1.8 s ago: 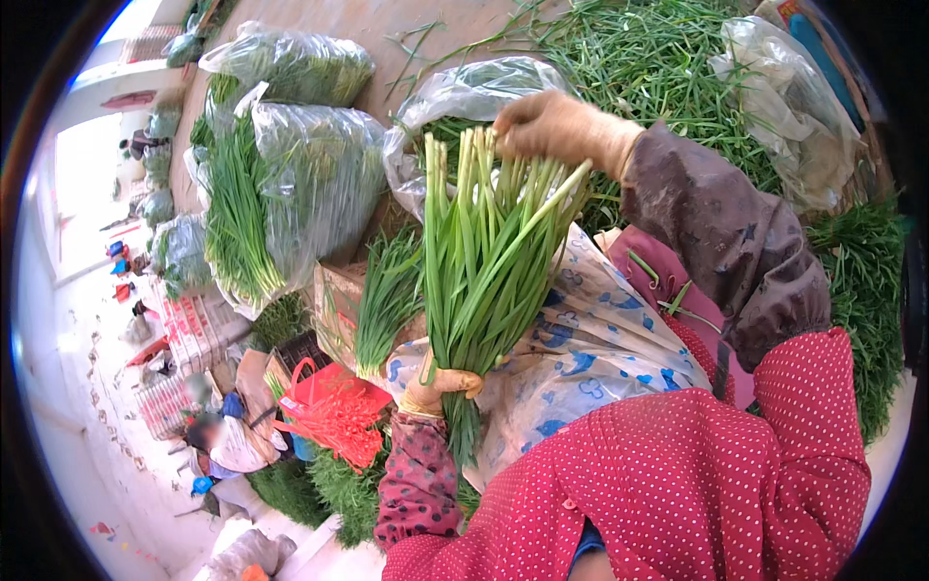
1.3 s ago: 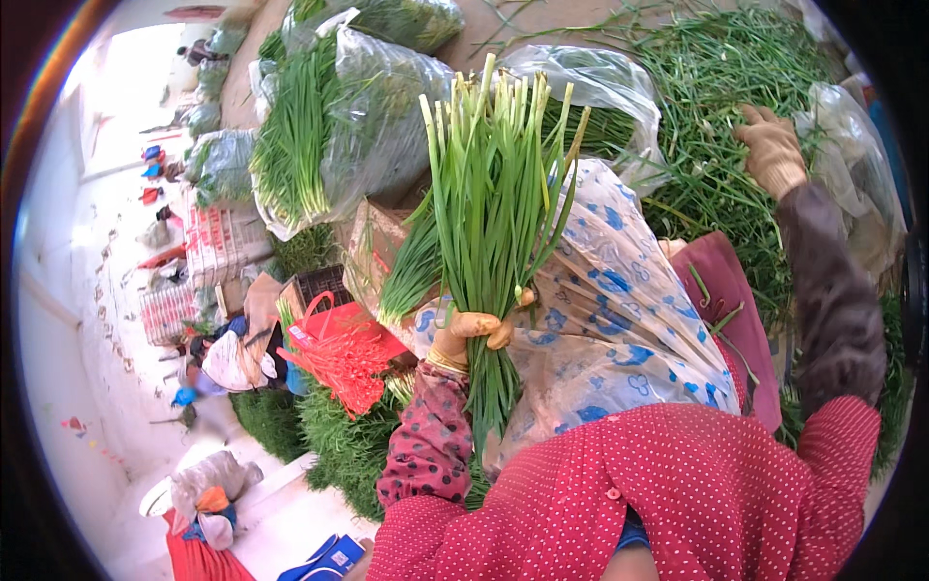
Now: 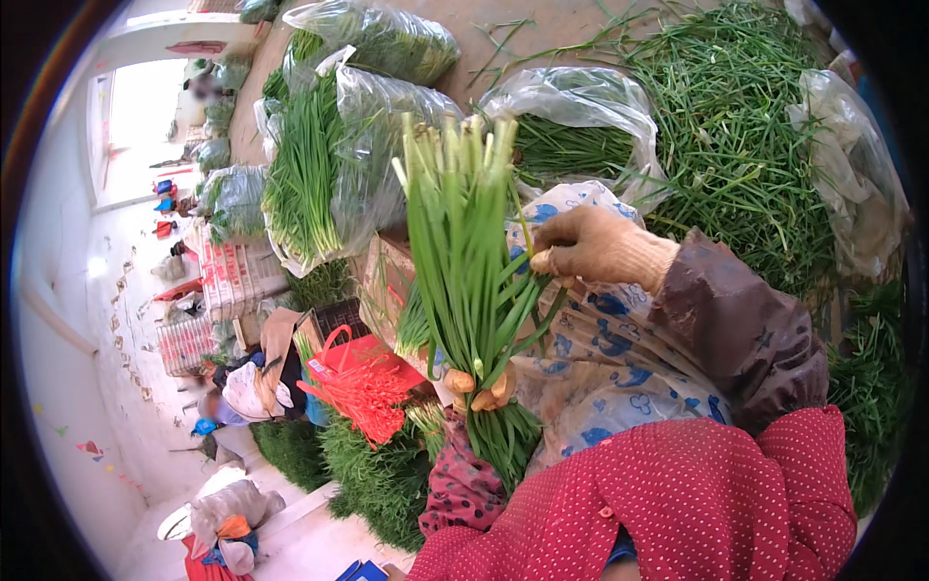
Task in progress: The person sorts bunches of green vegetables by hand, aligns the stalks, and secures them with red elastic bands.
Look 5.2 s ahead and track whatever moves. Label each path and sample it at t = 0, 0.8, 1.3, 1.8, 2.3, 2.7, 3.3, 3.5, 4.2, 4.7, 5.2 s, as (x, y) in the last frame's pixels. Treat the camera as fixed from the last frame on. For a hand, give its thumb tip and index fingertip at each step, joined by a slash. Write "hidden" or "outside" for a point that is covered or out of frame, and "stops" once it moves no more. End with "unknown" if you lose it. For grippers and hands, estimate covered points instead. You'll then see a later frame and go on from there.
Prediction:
bunch of trimmed green chives: (467, 276) (490, 276) (515, 272) (520, 277) (536, 270) (547, 292) (534, 297) (534, 298) (539, 287) (572, 288) (562, 313)
left hand: (459, 380)/(503, 365) (476, 375)/(516, 352) (505, 384)/(542, 367) (516, 385)/(548, 347) (531, 381)/(549, 334) (528, 393)/(550, 336) (517, 392)/(544, 355) (516, 390)/(543, 351) (526, 384)/(542, 360) (517, 380)/(517, 322) (500, 373)/(455, 273)
right hand: (540, 266)/(540, 261) (529, 216)/(523, 219) (685, 88)/(670, 84) (569, 200)/(542, 143) (575, 215)/(563, 188) (596, 127)/(585, 130) (680, 193)/(672, 181) (624, 247)/(615, 221) (703, 172)/(688, 184) (607, 148)/(550, 170) (579, 140)/(518, 178)

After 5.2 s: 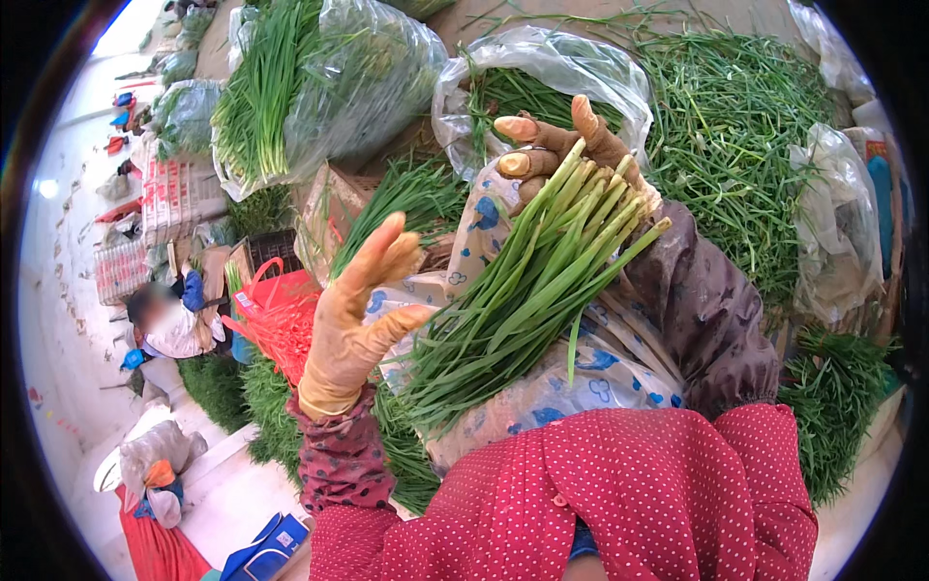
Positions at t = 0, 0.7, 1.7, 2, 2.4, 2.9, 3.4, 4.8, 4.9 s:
bunch of trimmed green chives: (530, 283) (561, 274) (555, 283) (562, 273) (552, 287) (542, 296) (544, 290) (578, 141) (564, 144)
left hand: (456, 343)/(415, 217) (569, 306)/(531, 205) (518, 246)/(497, 206) (535, 259)/(514, 208) (565, 301)/(528, 205) (555, 279)/(540, 204) (535, 271)/(535, 210) (519, 227)/(433, 25) (515, 221)/(470, 37)
right hand: (592, 103)/(512, 125) (614, 148)/(592, 150) (589, 200)/(586, 184) (601, 181)/(598, 160) (573, 202)/(577, 192) (753, 79)/(751, 80) (635, 270)/(637, 201) outside (458, 22)/outside

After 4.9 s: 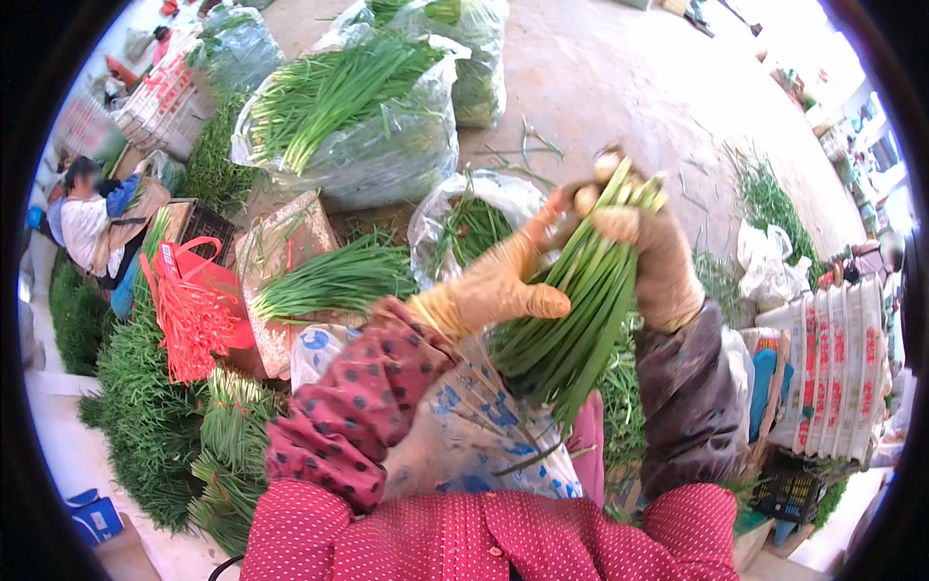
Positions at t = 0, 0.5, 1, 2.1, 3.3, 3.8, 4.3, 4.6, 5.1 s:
bunch of trimmed green chives: (584, 290) (537, 282) (483, 284) (307, 279) (349, 271) stops
open clear plastic bag of chives: (476, 225) (476, 225) (476, 225) (476, 225) (492, 237) (504, 249) stops
left hand: (565, 317)/(567, 205) (525, 278)/(575, 267) (482, 245)/(498, 219) (289, 285)/(301, 284) (294, 333)/(281, 271) (283, 334)/(271, 273) (278, 330)/(269, 272) (281, 327)/(270, 269) (292, 321)/(286, 262)
right hand: (605, 216)/(592, 168) (526, 212)/(513, 160) (422, 157)/(412, 117) (306, 290)/(285, 271) (525, 294)/(533, 285) (589, 253)/(589, 250) (539, 303)/(561, 283) (557, 295)/(564, 281) (557, 303)/(568, 274)

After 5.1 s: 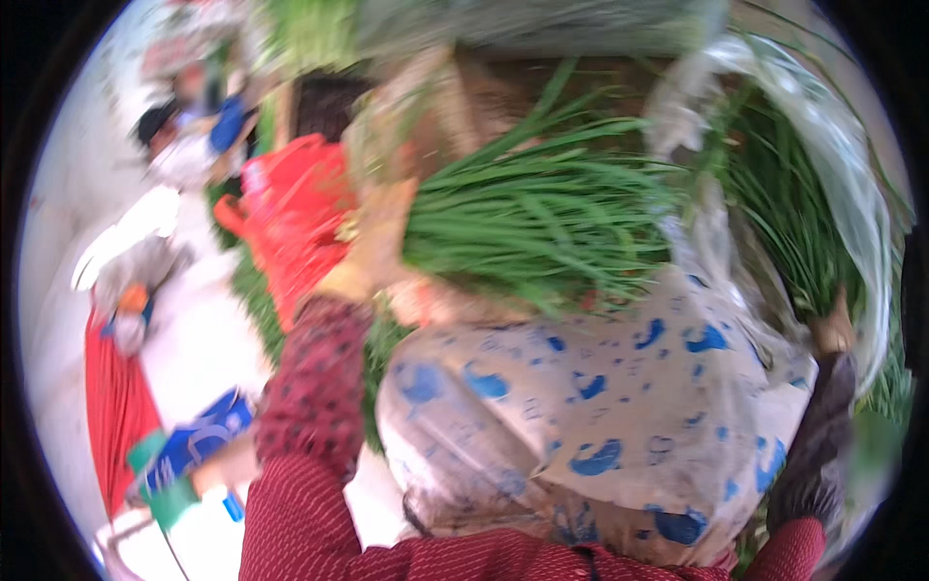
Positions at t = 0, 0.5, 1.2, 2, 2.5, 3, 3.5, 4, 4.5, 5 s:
bunch of untrimmed green chives: (791, 203) (791, 203) (797, 229) (778, 236) (776, 248) (769, 241) (769, 231) (771, 252) (793, 221) (902, 316)
left hand: (430, 273)/(413, 183) (433, 296)/(442, 162) (762, 390)/(771, 352) (790, 294)/(799, 298) (779, 288)/(791, 301) (769, 277)/(784, 298) (785, 276)/(793, 293) (773, 310)/(780, 324) (809, 334)/(815, 307) (833, 315)/(857, 232)
right hand: (810, 314)/(837, 278) (809, 314)/(835, 286) (829, 331)/(845, 286) (808, 339)/(837, 309) (825, 297)/(835, 282) (800, 310)/(790, 332) (785, 280)/(785, 291) (759, 366)/(768, 325) (751, 414)/(807, 348) (859, 293)/(876, 249)

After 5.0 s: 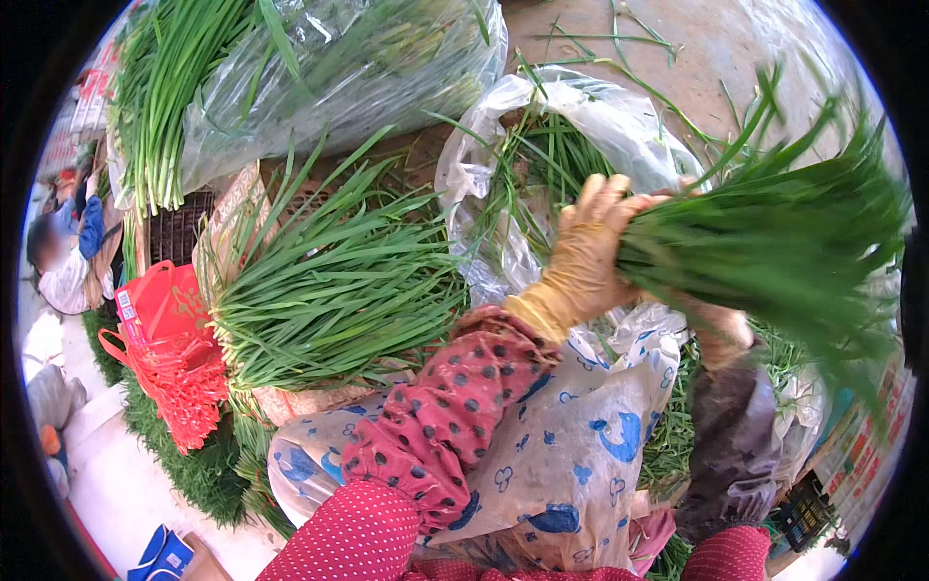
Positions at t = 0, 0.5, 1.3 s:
bunch of untrimmed green chives: (740, 240) (626, 281) (796, 288)
left hand: (653, 279)/(648, 198) (612, 251)/(611, 202) (710, 366)/(718, 372)
right hand: (662, 250)/(682, 200) (604, 234)/(617, 206) (784, 256)/(789, 245)

